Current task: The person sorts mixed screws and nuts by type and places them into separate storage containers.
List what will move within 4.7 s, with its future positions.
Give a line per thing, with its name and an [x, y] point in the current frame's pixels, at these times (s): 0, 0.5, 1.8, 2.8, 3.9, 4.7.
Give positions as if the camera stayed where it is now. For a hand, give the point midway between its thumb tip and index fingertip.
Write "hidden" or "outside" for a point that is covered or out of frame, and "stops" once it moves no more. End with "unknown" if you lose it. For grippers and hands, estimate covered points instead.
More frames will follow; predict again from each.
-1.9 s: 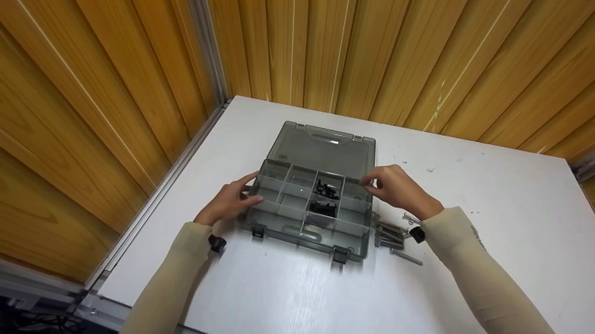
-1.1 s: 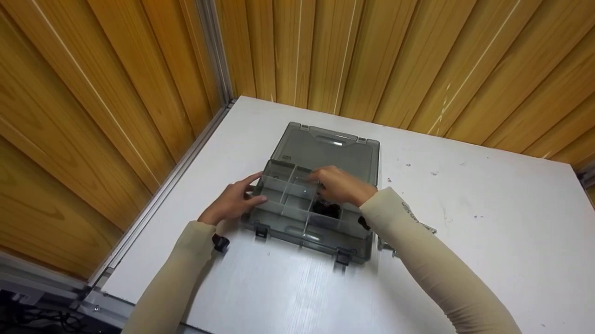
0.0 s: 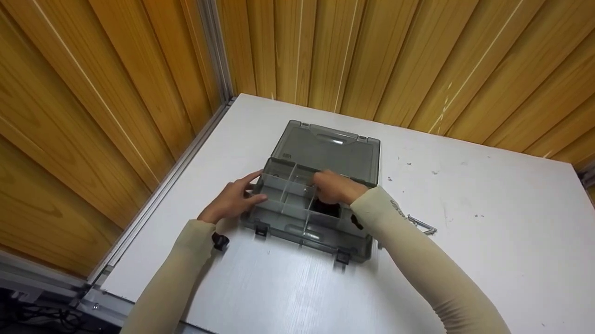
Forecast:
small silver nut: hidden hidden [409, 221] [415, 216] [403, 209] [342, 181]
right hand: [320, 193] [330, 181] [416, 229] [422, 227] [408, 214] [349, 189]

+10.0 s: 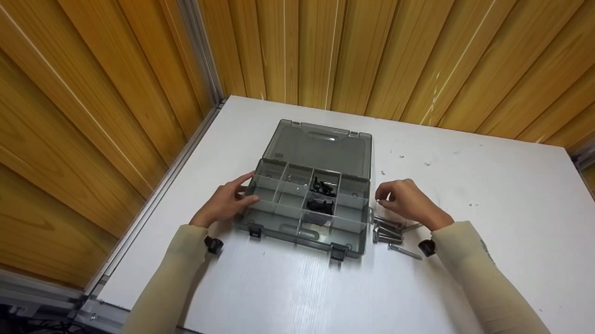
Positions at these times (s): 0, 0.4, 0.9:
small silver nut: [378, 200] [369, 190] [343, 181]
right hand: [384, 205] [376, 194] [347, 186]

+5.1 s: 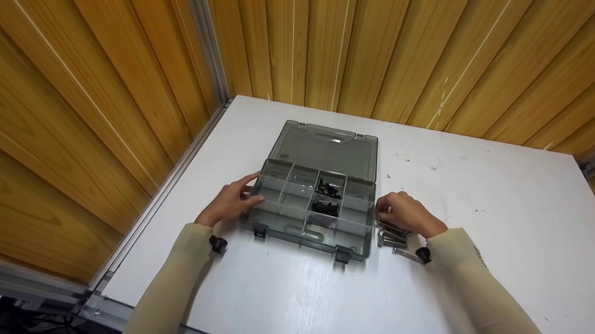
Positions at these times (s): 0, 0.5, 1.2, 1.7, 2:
small silver nut: [377, 212] [379, 206] [383, 197] [348, 179] [321, 177]
right hand: [383, 220] [385, 210] [388, 199] [355, 183] [330, 180]

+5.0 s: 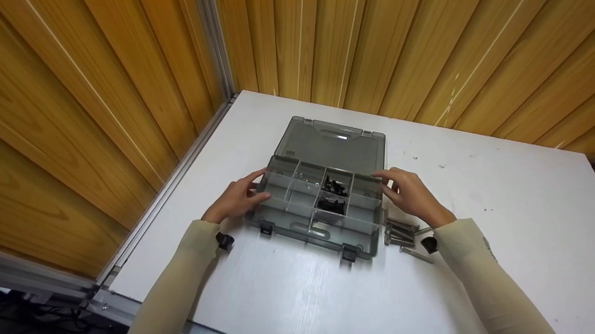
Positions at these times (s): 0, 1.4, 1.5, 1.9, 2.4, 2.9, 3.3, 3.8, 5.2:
long silver bolt: hidden hidden hidden [406, 209] [373, 212] [346, 226] [346, 230] [341, 240] [341, 240]
right hand: [381, 185] [424, 204] [419, 202] [402, 201] [381, 210] [361, 232] [362, 242] [364, 246] [427, 234]

